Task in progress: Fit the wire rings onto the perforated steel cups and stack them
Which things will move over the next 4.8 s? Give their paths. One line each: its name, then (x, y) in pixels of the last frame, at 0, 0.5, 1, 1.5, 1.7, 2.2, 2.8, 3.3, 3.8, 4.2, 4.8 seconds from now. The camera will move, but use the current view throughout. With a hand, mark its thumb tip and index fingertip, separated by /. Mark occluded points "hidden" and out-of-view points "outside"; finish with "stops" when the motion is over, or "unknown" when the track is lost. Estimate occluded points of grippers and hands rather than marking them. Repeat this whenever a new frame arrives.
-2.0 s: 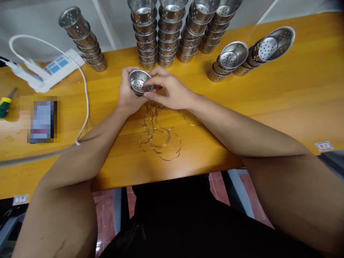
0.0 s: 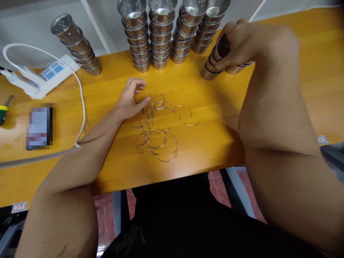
perforated steel cup: (64, 28) (64, 28) (64, 28) (64, 28) (64, 28) (63, 35) (61, 40) (92, 58) (128, 80) stops
thin wire ring: hidden hidden hidden hidden hidden hidden hidden hidden hidden (150, 109) (154, 94)
left hand: (149, 97)/(145, 85) (147, 97)/(145, 85) (146, 93)/(142, 83) (163, 95)/(152, 81) (105, 62)/(85, 40) (90, 73)/(74, 47) (78, 68)/(67, 58) unknown
right hand: (202, 79)/(215, 51) (210, 79)/(214, 58) (212, 67)/(216, 20) (205, 39)/(204, 2) (206, 39)/(201, 6) (200, 33)/(196, 10) (194, 38)/(188, 20) (187, 49)/(180, 39) (154, 113)/(149, 110) (151, 108)/(150, 111) (141, 88)/(149, 84)

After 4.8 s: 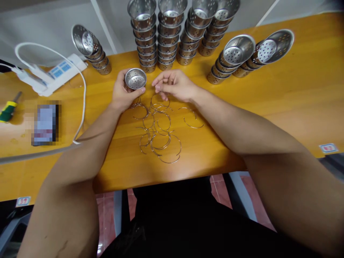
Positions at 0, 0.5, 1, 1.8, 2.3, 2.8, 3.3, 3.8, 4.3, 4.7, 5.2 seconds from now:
perforated steel cup: (135, 80) (137, 81) (138, 84) (138, 84) (144, 87) (145, 89) (141, 88) (142, 89) (142, 88) stops
thin wire ring: (160, 95) (166, 76) (163, 78) (156, 79) (152, 82) (149, 84) (147, 86) (145, 88) (145, 88) (145, 87) (143, 84)
left hand: (145, 88)/(133, 71) (150, 88)/(137, 72) (152, 93)/(139, 75) (149, 92)/(136, 75) (155, 98)/(142, 79) (158, 102)/(143, 81) (152, 98)/(143, 84) (155, 101)/(143, 85) (156, 100)/(144, 84) (154, 98)/(143, 84) (155, 94)/(141, 80)
right hand: (146, 89)/(155, 85) (150, 77)/(157, 70) (150, 71)/(158, 78) (151, 79)/(148, 80) (148, 85)/(146, 84) (147, 85)/(146, 84) (140, 87)/(147, 89) (140, 91)/(152, 88) (138, 92)/(151, 88) (137, 91)/(152, 88) (141, 89)/(146, 83)

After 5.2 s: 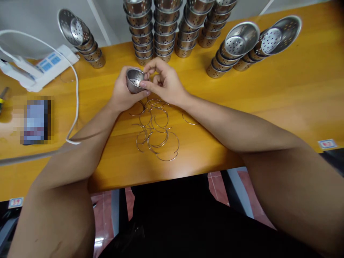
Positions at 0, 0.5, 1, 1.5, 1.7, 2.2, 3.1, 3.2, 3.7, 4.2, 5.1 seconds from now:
perforated steel cup: (135, 80) (134, 77) (181, 24) (264, 32) (290, 35) (303, 24) (283, 19) (281, 17) (276, 16) (282, 25) (279, 25)
left hand: (152, 90)/(136, 75) (150, 90)/(133, 67) (148, 102)/(139, 67) (146, 90)/(140, 72) (144, 88)/(139, 72) (145, 89)/(141, 75) (146, 92)/(142, 78) (146, 92)/(142, 78) (148, 93)/(144, 82) (143, 94)/(143, 80) (145, 93)/(143, 81)
right hand: (136, 83)/(142, 77) (135, 96)/(132, 85) (158, 70)/(155, 21) unknown

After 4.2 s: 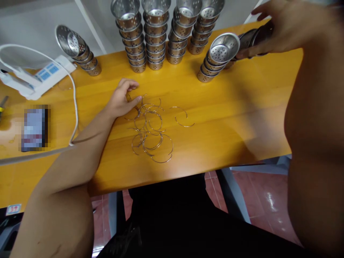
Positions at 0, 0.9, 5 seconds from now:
perforated steel cup: (263, 34) (260, 35) (255, 54)
right hand: (235, 63)/(251, 15) (238, 58)/(247, 29) (178, 81)/(181, 91)

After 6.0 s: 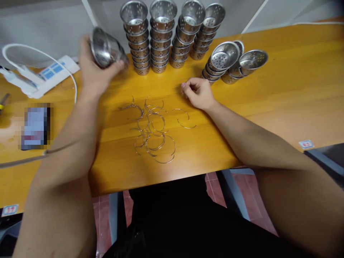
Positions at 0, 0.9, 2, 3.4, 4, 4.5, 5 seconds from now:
perforated steel cup: (103, 47) (130, 75) (138, 77) (146, 85) stops
perforated steel cup: (116, 55) (133, 84) (134, 87) (121, 80) stops
thin wire ring: hidden hidden (164, 111) (169, 106) (177, 90) (148, 69) (151, 78)
left hand: (114, 63)/(97, 42) (145, 81)/(130, 71) (145, 89)/(135, 67) (153, 96)/(145, 76) (152, 103)/(145, 77) (147, 97)/(142, 77) (152, 95)/(144, 77)
right hand: (181, 85)/(183, 94) (165, 107)/(163, 99) (166, 110)/(158, 110) (169, 101)/(170, 105) (171, 86)/(170, 89) (150, 68)/(145, 70) (153, 81)/(146, 76)

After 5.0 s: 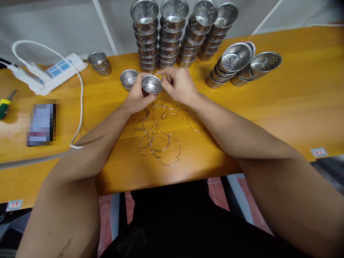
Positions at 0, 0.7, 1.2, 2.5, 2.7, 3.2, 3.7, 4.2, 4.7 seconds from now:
perforated steel cup: (151, 85) (151, 87) (149, 89) (148, 84) (146, 82) (149, 83) (175, 74) (183, 79) (185, 81)
thin wire ring: (157, 77) (154, 85) (153, 88) (151, 82) (149, 80) (149, 80) hidden hidden hidden
left hand: (157, 95)/(150, 77) (162, 98)/(153, 80) (159, 105)/(154, 85) (162, 90)/(150, 76) (160, 93)/(149, 73) (164, 93)/(151, 74) (155, 93)/(143, 59) (142, 75)/(125, 69) (143, 86)/(143, 80)
right hand: (159, 81)/(152, 76) (147, 80)/(150, 83) (153, 90)/(159, 87) (149, 79)/(152, 77) (147, 83)/(148, 84) (144, 96)/(142, 86) (170, 87)/(170, 65) (170, 85)/(174, 67) (166, 114)/(165, 111)

